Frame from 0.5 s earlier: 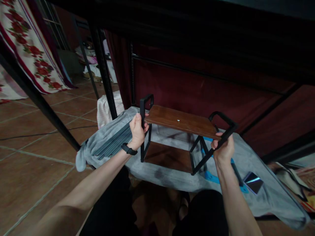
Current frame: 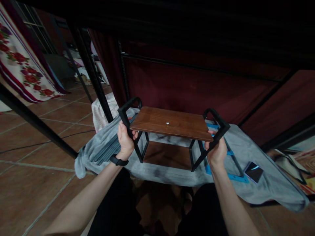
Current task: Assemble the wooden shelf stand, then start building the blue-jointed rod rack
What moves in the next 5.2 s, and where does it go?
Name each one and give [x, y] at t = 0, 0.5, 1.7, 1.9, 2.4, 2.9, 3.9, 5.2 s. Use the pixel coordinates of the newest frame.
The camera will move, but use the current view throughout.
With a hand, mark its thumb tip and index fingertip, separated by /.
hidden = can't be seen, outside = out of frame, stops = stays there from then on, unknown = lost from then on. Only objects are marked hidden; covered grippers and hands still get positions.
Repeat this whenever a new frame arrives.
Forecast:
left hand: [121, 124]/[131, 120] [129, 125]/[130, 130] [128, 130]/[127, 132] [130, 130]/[129, 131] [135, 130]/[131, 129] [136, 130]/[132, 129] [133, 132]/[131, 130] [146, 106]/[143, 110]
right hand: [220, 136]/[209, 133] [229, 136]/[218, 134] [226, 143]/[223, 143] [227, 143]/[222, 144] [230, 142]/[225, 146] [230, 141]/[225, 147] [227, 142]/[229, 151] unknown

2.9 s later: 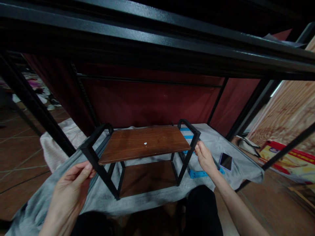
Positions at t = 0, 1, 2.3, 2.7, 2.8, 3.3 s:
left hand: [96, 165]/[92, 164] [93, 168]/[91, 166] [110, 132]/[108, 136] [108, 131]/[107, 135] stops

